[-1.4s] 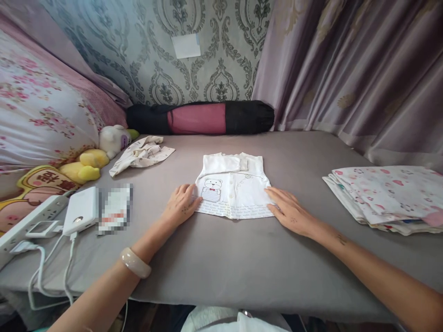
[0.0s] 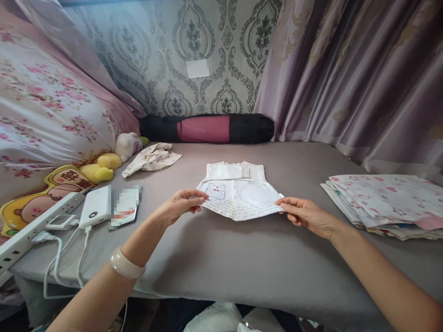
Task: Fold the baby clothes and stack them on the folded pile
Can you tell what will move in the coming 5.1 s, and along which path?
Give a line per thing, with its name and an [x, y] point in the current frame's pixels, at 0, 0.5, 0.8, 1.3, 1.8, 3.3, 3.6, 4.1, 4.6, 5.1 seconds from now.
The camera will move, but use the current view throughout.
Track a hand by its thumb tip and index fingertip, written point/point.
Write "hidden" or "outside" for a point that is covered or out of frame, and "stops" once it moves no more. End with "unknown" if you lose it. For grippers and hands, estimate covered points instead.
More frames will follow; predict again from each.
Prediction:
white baby shirt: [239, 190] [239, 181] [239, 175] [237, 174] [238, 175] [239, 177] [237, 176] [237, 176] [240, 178] [240, 179]
left hand: [208, 200]/[209, 200] [214, 195]/[217, 185] [217, 199]/[220, 180] [221, 181]/[219, 169] [218, 179]/[213, 168] [234, 172]/[228, 167] [234, 170]/[234, 164] [233, 173]/[230, 168] stops
right hand: [280, 205]/[276, 206] [277, 203]/[270, 188] [264, 208]/[262, 183] [254, 190]/[256, 173] [256, 181]/[261, 169] [253, 167]/[252, 166] [246, 168]/[242, 163] [239, 171]/[243, 164] [267, 168]/[268, 171] [268, 170]/[270, 172]

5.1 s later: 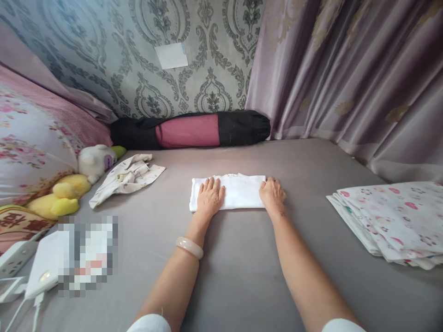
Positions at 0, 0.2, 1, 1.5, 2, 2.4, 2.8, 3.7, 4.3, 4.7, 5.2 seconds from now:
right hand: [265, 183]/[267, 183] [248, 182]/[247, 176] [234, 189]/[233, 179] [237, 187]/[239, 178] [241, 187]/[247, 178] [249, 185]/[257, 177] [254, 183]/[263, 176] [232, 189]/[233, 180] [219, 189]/[223, 179] [210, 189]/[215, 179] [206, 190]/[212, 179]

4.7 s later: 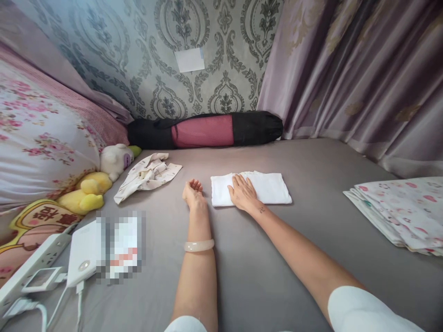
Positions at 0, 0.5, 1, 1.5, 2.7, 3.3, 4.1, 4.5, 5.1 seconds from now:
left hand: [190, 182]/[193, 181] [191, 182]/[193, 181] [190, 182]/[192, 181] [189, 181]/[191, 181] [200, 173]/[206, 176] [237, 184]/[237, 177] [243, 187]/[238, 180] stops
right hand: [231, 186]/[233, 176] [227, 186]/[230, 177] [221, 188]/[225, 178] [211, 188]/[213, 178] [229, 186]/[231, 177] [244, 185]/[246, 175] [256, 185]/[258, 176] [256, 185]/[258, 176] [265, 185]/[267, 176]

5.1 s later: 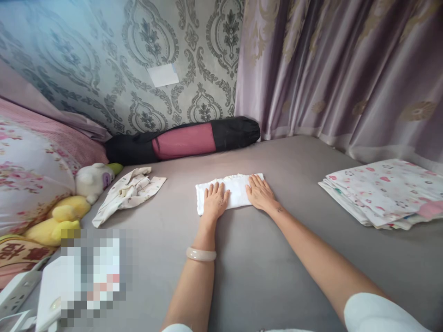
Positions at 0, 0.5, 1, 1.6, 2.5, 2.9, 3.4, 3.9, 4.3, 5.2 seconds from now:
white baby shirt: [235, 192] [235, 192] [236, 191] [235, 192] [233, 190] [235, 187] [236, 178] [237, 196] stops
left hand: [228, 191]/[223, 184] [220, 188]/[216, 182] [211, 188]/[214, 187] [210, 187]/[211, 182] [208, 184]/[209, 181] [207, 181]/[206, 180] [205, 178]/[209, 173] [205, 210]/[215, 205] [213, 211]/[215, 213] [232, 194]/[232, 185]
right hand: [248, 186]/[250, 177] [253, 186]/[257, 176] [251, 177]/[253, 176] [250, 177]/[248, 175] [253, 175]/[250, 174] [257, 169]/[254, 168] [265, 170]/[257, 169] [271, 199]/[262, 199] [272, 203]/[263, 205] [234, 193]/[229, 184]

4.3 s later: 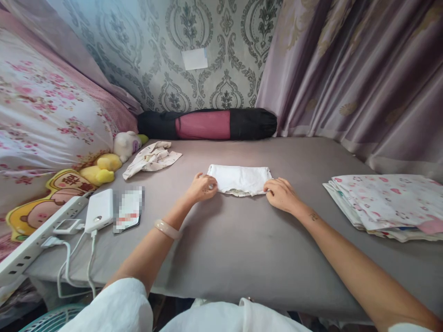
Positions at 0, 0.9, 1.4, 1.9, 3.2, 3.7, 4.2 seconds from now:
left hand: [216, 187]/[217, 189] [236, 177]/[238, 170] [237, 176]/[236, 170] [235, 176]/[231, 169] [229, 173]/[221, 168] [225, 174]/[218, 167] [212, 164]/[213, 165]
right hand: [270, 191]/[262, 192] [238, 177]/[235, 169] [241, 176]/[240, 169] [244, 175]/[245, 168] [249, 175]/[253, 169] [251, 175]/[257, 169] [258, 174]/[264, 168]

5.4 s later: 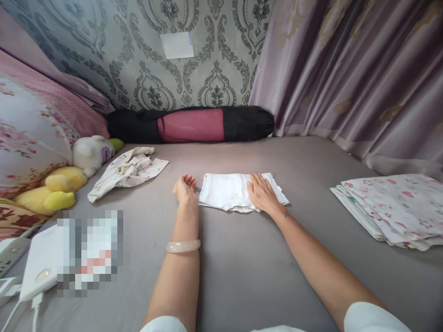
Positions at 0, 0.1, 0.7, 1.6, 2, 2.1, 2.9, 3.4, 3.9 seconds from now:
left hand: [185, 177]/[186, 176] [185, 177]/[186, 176] [185, 177]/[185, 177] [184, 177]/[184, 177] [183, 177]/[183, 176] [183, 178]/[183, 176] [182, 178]/[181, 177] [213, 172]/[213, 169] [231, 187]/[233, 181]
right hand: [248, 184]/[251, 176] [244, 183]/[246, 175] [232, 185]/[235, 175] [217, 186]/[222, 175] [207, 186]/[213, 175] [207, 187]/[213, 176] [199, 187]/[204, 176] [231, 184]/[233, 173] [236, 186]/[237, 175]

